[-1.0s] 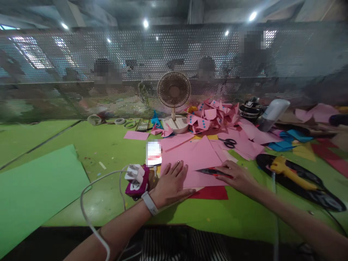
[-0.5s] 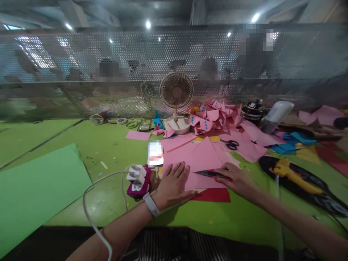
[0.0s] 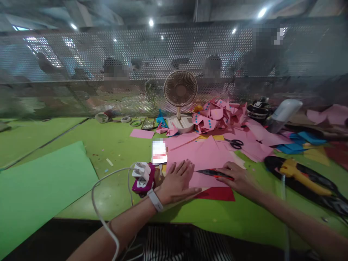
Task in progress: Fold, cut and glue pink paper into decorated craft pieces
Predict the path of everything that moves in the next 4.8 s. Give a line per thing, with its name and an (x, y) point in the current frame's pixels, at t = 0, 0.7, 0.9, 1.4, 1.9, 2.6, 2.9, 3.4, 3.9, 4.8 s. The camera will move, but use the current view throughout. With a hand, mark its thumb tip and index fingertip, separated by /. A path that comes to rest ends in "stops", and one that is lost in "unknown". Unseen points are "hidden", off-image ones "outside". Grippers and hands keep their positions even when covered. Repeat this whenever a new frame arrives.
red and black utility knife: (215, 173) (212, 173) (210, 173) (208, 174) (205, 174) (204, 175) (204, 175) (202, 175) (209, 177) (233, 148)
left hand: (199, 192)/(195, 165) (196, 196)/(191, 167) (195, 196)/(191, 166) (196, 197)/(191, 166) (193, 195)/(187, 165) (194, 194)/(187, 166) (186, 165)/(186, 166) (186, 165)/(185, 164) (190, 167)/(186, 161) (192, 171)/(189, 158)
right hand: (220, 178)/(215, 171) (216, 178)/(212, 171) (214, 178)/(210, 172) (213, 179)/(208, 172) (211, 178)/(206, 172) (211, 180)/(205, 173) (211, 180)/(206, 173) (208, 180)/(204, 173) (217, 182)/(210, 174) (211, 161)/(210, 149)

